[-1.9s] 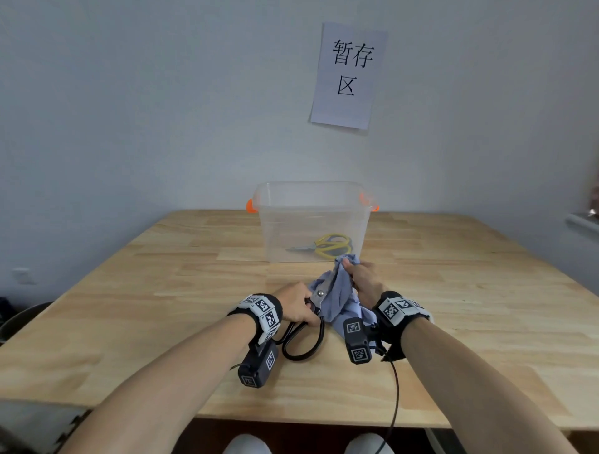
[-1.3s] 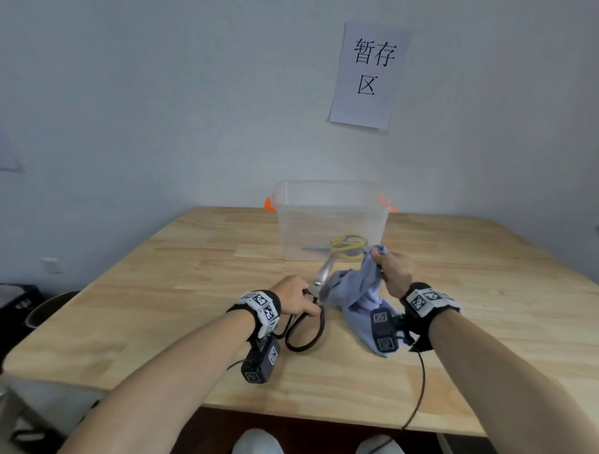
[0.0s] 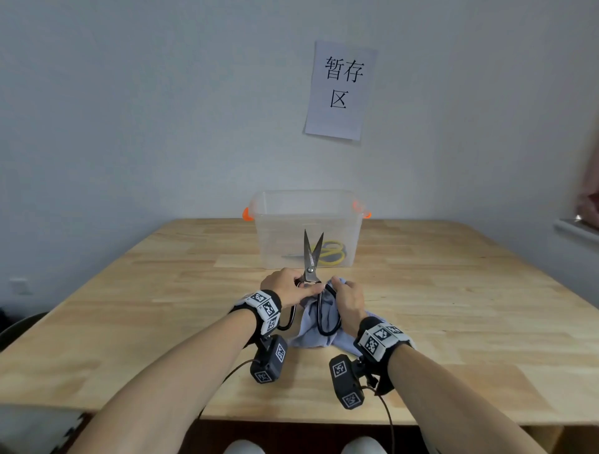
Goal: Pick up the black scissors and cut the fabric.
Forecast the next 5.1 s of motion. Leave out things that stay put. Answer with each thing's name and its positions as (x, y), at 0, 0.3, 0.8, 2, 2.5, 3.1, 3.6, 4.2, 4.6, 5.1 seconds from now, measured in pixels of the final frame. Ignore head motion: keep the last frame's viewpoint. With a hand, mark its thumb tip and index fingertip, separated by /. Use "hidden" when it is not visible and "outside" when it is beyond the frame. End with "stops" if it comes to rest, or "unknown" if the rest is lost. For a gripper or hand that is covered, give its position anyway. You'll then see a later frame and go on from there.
light blue fabric: (321, 323) (320, 320) (323, 309) (332, 309) (338, 315) (335, 310) (336, 312) (330, 311) stops
left hand: (325, 284)/(297, 291) (323, 287)/(302, 296) (327, 288)/(299, 296) (325, 289)/(290, 295) (322, 290)/(284, 295) (324, 287)/(285, 291) (327, 293)/(288, 296) (321, 292)/(285, 301) (328, 292)/(292, 298) (330, 298)/(289, 302)
right hand: (332, 278)/(326, 293) (335, 271)/(326, 279) (341, 262)/(326, 272) (329, 263)/(340, 279) (326, 277)/(340, 287) (321, 267)/(325, 271) (323, 267)/(327, 275) (313, 277)/(320, 277) (315, 275)/(311, 285) (315, 275)/(318, 282)

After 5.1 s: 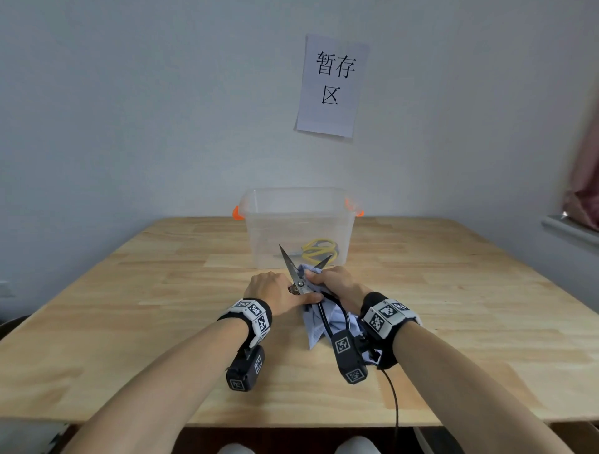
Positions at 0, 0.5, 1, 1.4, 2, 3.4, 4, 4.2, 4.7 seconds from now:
left hand: (322, 298)/(281, 303) (325, 300)/(285, 304) (330, 299)/(289, 303) (327, 299)/(288, 305) (322, 299)/(283, 302) (328, 302)/(293, 308) (324, 299)/(296, 304) (328, 299)/(296, 304) (326, 304)/(292, 309)
right hand: (307, 275)/(310, 282) (305, 281)/(308, 288) (312, 273)/(318, 283) (311, 269)/(313, 286) (299, 279)/(307, 288) (319, 267)/(317, 274) (313, 277)/(312, 280) (312, 273)/(309, 277) (316, 270)/(317, 278)

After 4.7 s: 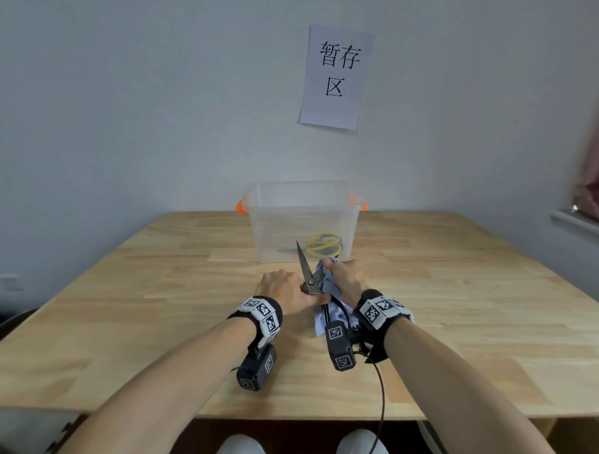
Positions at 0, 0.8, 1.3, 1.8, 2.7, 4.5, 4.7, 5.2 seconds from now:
black-handled scissors: (314, 289) (308, 291) (289, 294) (307, 287) (314, 287) (302, 299) (295, 293) (305, 291)
light blue fabric: (330, 307) (333, 298) (352, 297) (347, 304) (343, 313) (341, 290) (339, 291) (334, 300)
left hand: (330, 298)/(296, 303) (325, 298)/(287, 302) (309, 301)/(271, 304) (326, 295)/(288, 298) (332, 296)/(295, 301) (318, 309)/(279, 307) (314, 301)/(275, 301) (323, 298)/(284, 298)
right hand: (320, 264)/(321, 272) (321, 257)/(320, 265) (342, 256)/(344, 264) (330, 274)/(316, 280) (324, 275)/(316, 277) (342, 258)/(339, 260) (341, 259)/(334, 264) (331, 262)/(322, 264)

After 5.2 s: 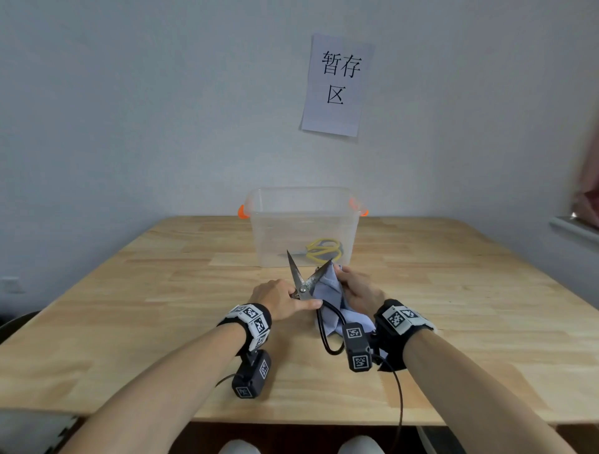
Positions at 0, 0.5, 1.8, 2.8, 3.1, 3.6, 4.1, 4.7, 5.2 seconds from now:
black-handled scissors: (305, 295) (320, 292) (322, 296) (320, 295) (317, 297) (310, 291) (326, 276) (331, 276) (323, 273)
light blue fabric: (334, 304) (340, 318) (346, 311) (342, 311) (341, 303) (354, 301) (349, 319) (349, 333) (344, 331)
left hand: (323, 303)/(285, 302) (338, 303)/(302, 299) (339, 303)/(306, 308) (336, 302)/(300, 306) (333, 304)/(299, 308) (329, 300)/(292, 301) (345, 275)/(314, 288) (347, 272)/(346, 283) (333, 271)/(322, 270)
right hand: (332, 267)/(323, 269) (329, 283)/(321, 285) (332, 270)/(343, 288) (329, 267)/(338, 284) (334, 266)/(335, 283) (355, 264)/(351, 277) (347, 282)/(335, 296) (339, 291)/(335, 302) (338, 284)/(330, 295)

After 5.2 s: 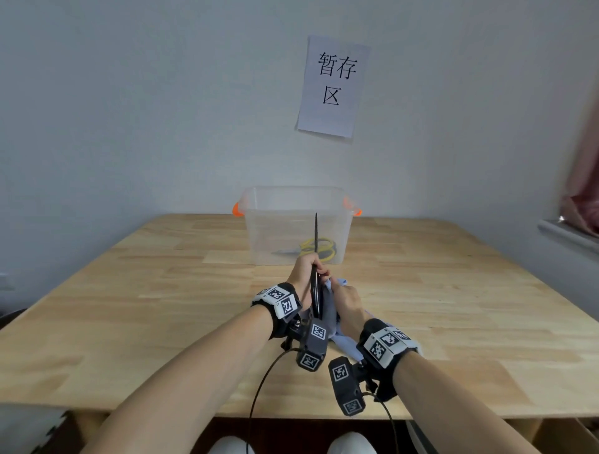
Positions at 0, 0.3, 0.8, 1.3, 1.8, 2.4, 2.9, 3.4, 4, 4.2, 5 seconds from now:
black-handled scissors: (315, 270) (313, 269) (304, 281) (293, 280) (292, 275) (303, 276) (309, 286) (309, 290) stops
light blue fabric: (336, 328) (339, 334) (333, 315) (339, 314) (342, 317) (346, 313) (341, 290) (323, 312) stops
left hand: (325, 268)/(315, 267) (318, 272)/(319, 272) (312, 281)/(308, 287) (312, 282)/(296, 294) (314, 278)/(289, 291) (329, 280)/(294, 292) (333, 293)/(300, 302) (333, 299)/(301, 303) (332, 305)/(297, 304) (331, 307)/(298, 302) (332, 305)/(303, 306)
right hand: (331, 282)/(322, 293) (326, 283)/(320, 295) (329, 275)/(325, 287) (333, 271)/(331, 294) (357, 314)/(358, 318) (363, 286)/(365, 298) (355, 255)/(347, 270) (322, 281)/(318, 284) (321, 276)/(316, 280) (317, 281)/(322, 286) (310, 272)/(317, 292)

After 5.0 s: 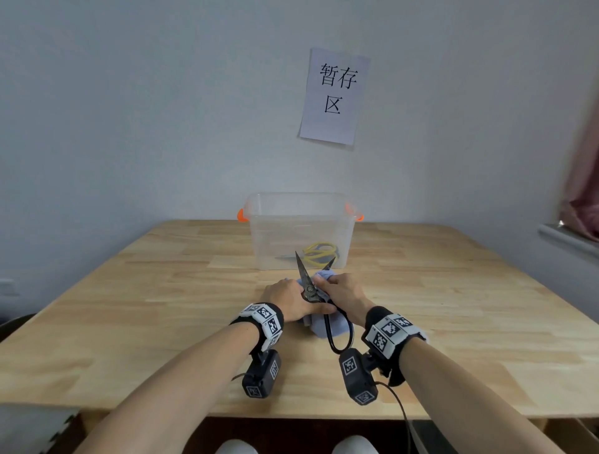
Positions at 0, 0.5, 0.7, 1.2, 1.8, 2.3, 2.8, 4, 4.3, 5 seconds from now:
light blue fabric: (328, 317) (320, 314) (322, 318) (326, 320) (327, 321) (328, 321) (333, 300) stops
right hand: (314, 275)/(321, 295) (325, 277)/(310, 288) (316, 281)/(310, 292) (318, 279)/(311, 294) (319, 285)/(310, 297) (325, 281)/(335, 300) (329, 278)/(337, 296) (323, 276)/(333, 291) (324, 276)/(329, 299) (325, 278)/(338, 292)

